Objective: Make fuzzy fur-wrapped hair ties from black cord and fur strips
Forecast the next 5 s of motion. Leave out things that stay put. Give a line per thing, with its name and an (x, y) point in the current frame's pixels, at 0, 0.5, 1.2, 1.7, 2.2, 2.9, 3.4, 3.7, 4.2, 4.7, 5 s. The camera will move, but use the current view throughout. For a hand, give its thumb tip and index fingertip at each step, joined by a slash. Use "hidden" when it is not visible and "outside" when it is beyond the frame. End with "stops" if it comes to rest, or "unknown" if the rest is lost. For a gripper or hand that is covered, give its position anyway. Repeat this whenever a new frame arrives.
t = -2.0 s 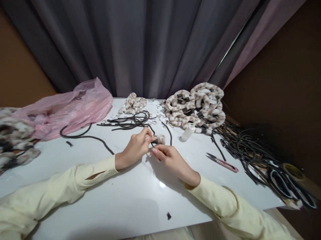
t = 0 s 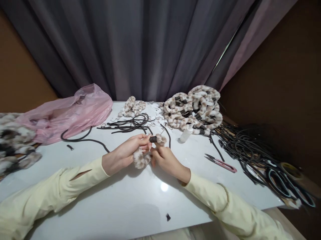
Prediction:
spotted fur ring hair tie: (148, 151) (154, 149) (151, 158) (152, 165) (154, 168) (153, 171) (152, 168) (153, 170) (153, 167) (155, 170) (154, 166)
left hand: (155, 139)/(147, 141) (153, 139)/(150, 142) (152, 142)/(151, 147) (155, 142)/(151, 147) (152, 144)/(149, 149) (153, 147)/(150, 152) (155, 144)/(150, 148) (156, 147)/(151, 150) (154, 147)/(150, 148) (155, 149)/(151, 152) (154, 144)/(150, 148)
right hand: (151, 148)/(149, 159) (150, 147)/(152, 160) (156, 150)/(161, 162) (155, 151)/(154, 153) (152, 153)/(152, 150) (153, 153)/(154, 156) (154, 153)/(153, 151) (153, 155)/(153, 155) (153, 152)/(153, 151) (154, 152)/(153, 155) (152, 152)/(151, 150)

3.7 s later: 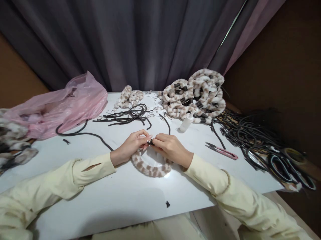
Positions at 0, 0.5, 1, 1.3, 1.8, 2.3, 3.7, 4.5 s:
spotted fur ring hair tie: (151, 161) (152, 158) (154, 160) (153, 157) (151, 155) (151, 155) (155, 154) (154, 154)
right hand: (151, 145)/(152, 146) (151, 143)/(151, 141) (153, 143)/(151, 146) (151, 143)/(149, 141) (153, 141)/(148, 139) (155, 140)/(150, 140) (154, 141)/(152, 138) (155, 138)/(152, 137)

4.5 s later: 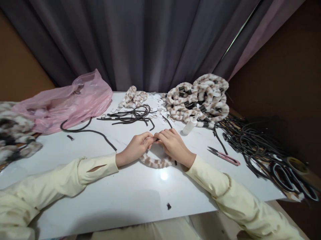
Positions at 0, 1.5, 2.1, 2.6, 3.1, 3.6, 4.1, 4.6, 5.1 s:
spotted fur ring hair tie: (157, 155) (151, 142) (155, 137) (157, 136) (159, 142) (162, 145) (157, 143) (160, 136) (160, 136)
left hand: (155, 138)/(152, 145) (156, 125)/(149, 134) (157, 124)/(151, 135) (154, 129)/(154, 133) (157, 138)/(154, 145) (159, 146)/(157, 149) (155, 158)/(149, 165) (164, 141)/(160, 137) (162, 139)/(160, 150)
right hand: (158, 139)/(155, 139) (151, 131)/(150, 135) (155, 133)/(153, 137) (154, 140)/(159, 148) (168, 142)/(163, 143) (162, 138)/(160, 144) (157, 147)/(159, 148) (164, 137)/(165, 138) (169, 141)/(163, 143)

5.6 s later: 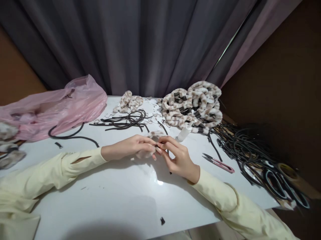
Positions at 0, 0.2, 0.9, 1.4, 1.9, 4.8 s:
spotted fur ring hair tie: (150, 145) (149, 147) (148, 137) (148, 139) (147, 140) (157, 149)
black cord piece: (82, 137) (82, 137) (82, 137) (82, 137) (82, 137) (54, 140)
left hand: (157, 148)/(160, 153) (160, 145)/(159, 155) (154, 154)/(152, 156) (154, 154)/(159, 144) (146, 152)/(154, 144) (151, 153)/(157, 145)
right hand: (161, 150)/(161, 154) (158, 154)/(156, 151) (159, 153)/(155, 145) (160, 151)/(156, 148) (155, 153)/(154, 143) (61, 137)/(63, 133)

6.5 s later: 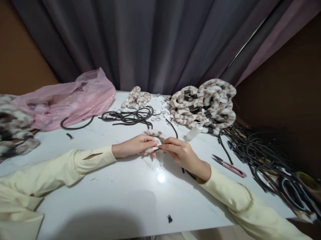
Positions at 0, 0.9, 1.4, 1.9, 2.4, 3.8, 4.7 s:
spotted fur ring hair tie: (153, 141) (152, 142) (153, 143) (151, 139) (159, 140) (155, 144) (154, 151)
black cord piece: (190, 174) (190, 172) (190, 172) (182, 137) hidden (164, 149) (155, 143)
left hand: (162, 143)/(156, 153) (155, 152)/(157, 150) (158, 154)/(158, 158) (156, 134)/(155, 137) (157, 137)/(156, 136) (158, 161)/(156, 165) (160, 168)/(156, 173)
right hand: (165, 148)/(158, 151) (165, 145)/(161, 144) (166, 144)/(157, 142) (163, 151)/(156, 138) (158, 146)/(162, 158) (175, 147)/(163, 141) (164, 167)/(163, 166)

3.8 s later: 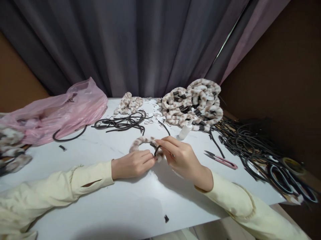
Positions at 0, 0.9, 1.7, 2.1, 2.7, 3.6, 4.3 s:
spotted fur ring hair tie: (147, 147) (147, 153) (157, 144) (158, 142) (148, 144) (151, 140) (152, 138)
black cord piece: (156, 150) (148, 145) (150, 136) (150, 136) (149, 133) (152, 148) (154, 142)
left hand: (152, 163)/(150, 167) (153, 169)/(150, 174) (151, 155)/(156, 156) (151, 154)/(158, 152) (150, 138)/(144, 145) (151, 143)/(152, 145) (149, 147)/(152, 149)
right hand: (165, 147)/(154, 143) (158, 168)/(157, 167) (163, 152)/(157, 154) (158, 150)/(156, 152) (159, 150)/(151, 145) (154, 149)/(160, 160) (157, 146)/(158, 153)

